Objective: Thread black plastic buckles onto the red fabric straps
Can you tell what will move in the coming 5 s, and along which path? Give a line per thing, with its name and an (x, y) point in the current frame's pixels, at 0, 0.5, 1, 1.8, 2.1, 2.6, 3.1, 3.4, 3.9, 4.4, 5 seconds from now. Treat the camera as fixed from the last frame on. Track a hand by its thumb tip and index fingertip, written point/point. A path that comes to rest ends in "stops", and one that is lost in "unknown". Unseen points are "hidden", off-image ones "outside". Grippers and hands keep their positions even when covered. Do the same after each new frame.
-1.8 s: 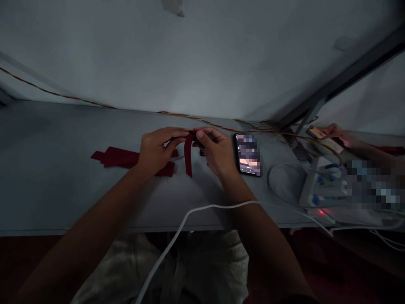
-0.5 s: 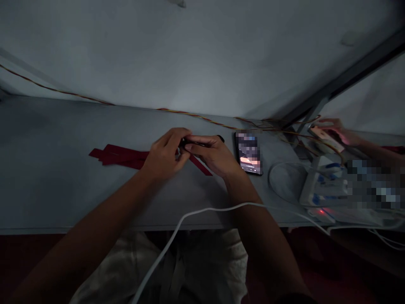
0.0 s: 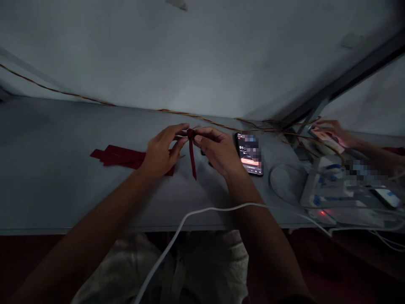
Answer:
red fabric strap: (192, 154) (194, 161) (196, 165) (205, 161) (201, 160) (203, 160) (205, 156) (205, 157) (206, 163) (201, 147) (204, 144)
black plastic buckle: (190, 133) (190, 142) (189, 148) (189, 150) (188, 146) (188, 145) (186, 143) (188, 148) (193, 154) (180, 137) (183, 141)
left hand: (187, 140)/(190, 127) (186, 140)/(187, 140) (190, 150)/(184, 152) (195, 157)/(185, 150) (195, 153)/(184, 146) (191, 153)/(182, 148) (190, 149)/(181, 144) (191, 152)/(179, 148) (197, 157)/(185, 157) (183, 136)/(174, 137) (187, 141)/(177, 142)
right hand: (195, 137)/(199, 132) (192, 144)/(197, 135) (193, 148)/(197, 136) (191, 142)/(192, 140) (190, 138)/(194, 137) (190, 137)/(194, 136) (191, 145)/(191, 136) (196, 135)/(193, 134) (212, 124)/(210, 124) (196, 138)/(189, 136) (204, 127)/(203, 134)

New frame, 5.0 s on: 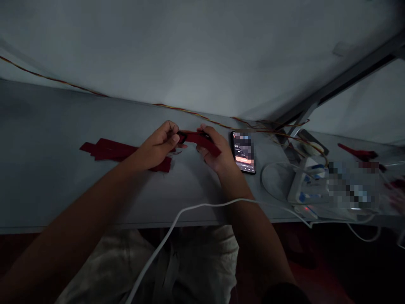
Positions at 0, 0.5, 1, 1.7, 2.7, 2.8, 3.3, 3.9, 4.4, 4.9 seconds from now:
red fabric strap: (201, 141) (235, 124) (218, 136) (151, 138) (138, 129) stops
red fabric strap: hidden hidden hidden (137, 161) (129, 148) (129, 149) (127, 152) (126, 177) (117, 192) (127, 185)
black plastic buckle: (181, 137) (186, 146) hidden hidden hidden hidden hidden hidden hidden hidden
black plastic buckle: hidden hidden hidden hidden hidden hidden hidden hidden (213, 150) (173, 176)
black plastic buckle: hidden hidden hidden hidden (221, 171) (216, 174) (214, 170) (215, 165) (217, 164) (219, 164)
left hand: (185, 136)/(174, 137) (192, 146)/(180, 145) (217, 131)/(214, 148) (151, 133)/(149, 130) (148, 156)/(152, 147) (148, 157)/(153, 150) (145, 159)/(149, 155) (135, 197)/(145, 191) (150, 197)/(153, 192) (159, 167)/(166, 172)
right hand: (202, 123)/(200, 131) (256, 109)/(247, 123) (252, 101)/(233, 119) (204, 138)/(206, 141) (219, 183)/(211, 175) (218, 181)/(209, 175) (212, 175)/(210, 168) (216, 168)/(213, 166) (209, 152)/(207, 144) (173, 173)/(170, 167)

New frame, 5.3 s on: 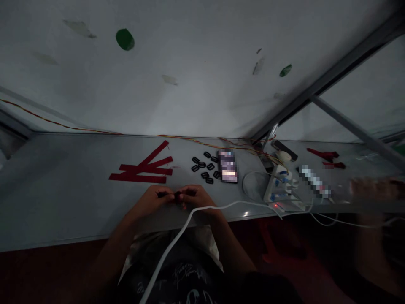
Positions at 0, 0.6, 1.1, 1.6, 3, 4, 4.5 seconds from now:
red fabric strap: (152, 204) (174, 191) (172, 196) (167, 196) (174, 199) (164, 198) (162, 201)
black plastic buckle: (179, 198) (199, 188) (199, 188) (199, 188) (196, 189) hidden hidden
black plastic buckle: (209, 181) (209, 181) (211, 185) (142, 202) (158, 204) (165, 197) (167, 195)
left hand: (175, 196)/(175, 202) (164, 192)/(165, 190) (157, 207)/(163, 202) (149, 198)/(149, 196) (158, 199)/(158, 196) (163, 198)/(164, 194) (163, 203)/(164, 198)
right hand: (178, 198)/(176, 195) (202, 185)/(201, 185) (210, 187)/(212, 185) (157, 204)/(158, 192) (161, 207)/(164, 201) (167, 201)/(169, 199) (162, 205)/(166, 199)

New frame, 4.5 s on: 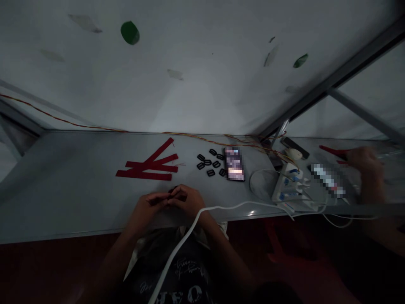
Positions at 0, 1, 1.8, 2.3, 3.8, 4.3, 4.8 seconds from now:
red fabric strap: (167, 198) (155, 197) (158, 199) (164, 198) (169, 207) (168, 209) (171, 205)
black plastic buckle: (172, 193) (164, 196) (169, 199) (171, 195) (175, 202) stops
left hand: (168, 200)/(170, 195) (149, 199)/(149, 189) (163, 202)/(168, 192) (166, 196)/(170, 187) (165, 205)/(175, 200) (162, 202)/(169, 205) (172, 208)/(170, 210)
right hand: (168, 202)/(171, 196) (185, 189)/(185, 184) (174, 209)/(174, 195) (172, 192)/(173, 193) (173, 205)/(176, 201) (174, 204)/(173, 201) (175, 200)/(176, 200)

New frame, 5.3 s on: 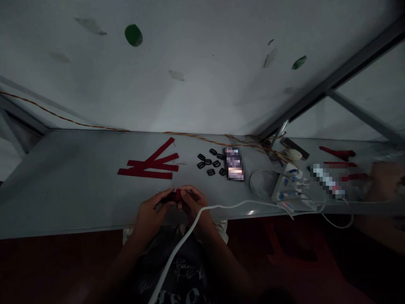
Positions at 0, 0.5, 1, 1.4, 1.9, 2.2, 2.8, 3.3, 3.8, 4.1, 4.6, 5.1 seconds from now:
red fabric strap: (170, 198) (163, 196) (164, 201) (164, 203) (166, 206) (166, 208) (164, 194) (166, 200) (164, 203) stops
red fabric strap: (145, 173) (145, 173) (145, 173) (145, 173) (145, 173) (145, 173) (145, 173) (145, 173) (145, 173) (144, 174) (147, 182) (145, 179)
black plastic buckle: hidden hidden hidden hidden hidden hidden (174, 193) (181, 201) stops
black plastic buckle: (176, 196) (172, 196) (172, 200) (173, 202) (176, 202) (174, 202) (166, 191) (173, 199) (176, 202) stops
left hand: (170, 200)/(173, 190) (166, 198)/(171, 192) (168, 204)/(175, 194) (169, 208)/(177, 199) (170, 208)/(178, 199) (166, 210)/(174, 203) (159, 200)/(165, 186) (155, 206)/(167, 199) (161, 195)/(162, 196) (163, 180)/(167, 175) (172, 185)/(175, 183) (167, 174)/(169, 174)
right hand: (181, 190)/(178, 190) (173, 199)/(171, 197) (174, 202)/(171, 201) (174, 204)/(173, 206) (176, 203)/(174, 205) (175, 201)/(176, 202) (164, 199)/(162, 190) (173, 208)/(170, 192) (174, 209)/(173, 195) (210, 175)/(210, 169) (210, 166)/(207, 161) (205, 160)/(205, 159)

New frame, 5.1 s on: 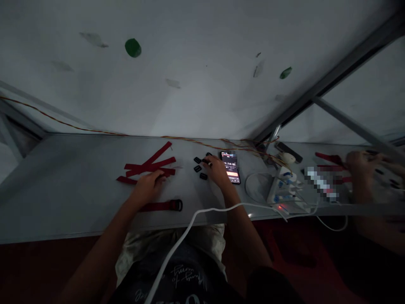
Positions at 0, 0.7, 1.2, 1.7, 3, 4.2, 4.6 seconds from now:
red fabric strap: (142, 182) (139, 202) (139, 214) (142, 217) (169, 188) stops
black plastic buckle: (206, 162) (175, 186) (173, 206) (171, 209) (195, 188) stops
black plastic buckle: (203, 177) (203, 177) (203, 177) (203, 177) (203, 176) (134, 188) (149, 189)
left hand: (164, 176)/(166, 177) (165, 184)/(159, 199) (171, 203)/(162, 214) (170, 211)/(162, 209) (150, 184)/(145, 182) (136, 189)/(135, 186) (150, 189)/(152, 186)
right hand: (202, 163)/(202, 162) (177, 188)/(178, 184) (173, 201)/(175, 198) (170, 207)/(174, 203) (204, 178)/(202, 175) (146, 190)/(148, 191) (153, 194)/(158, 190)

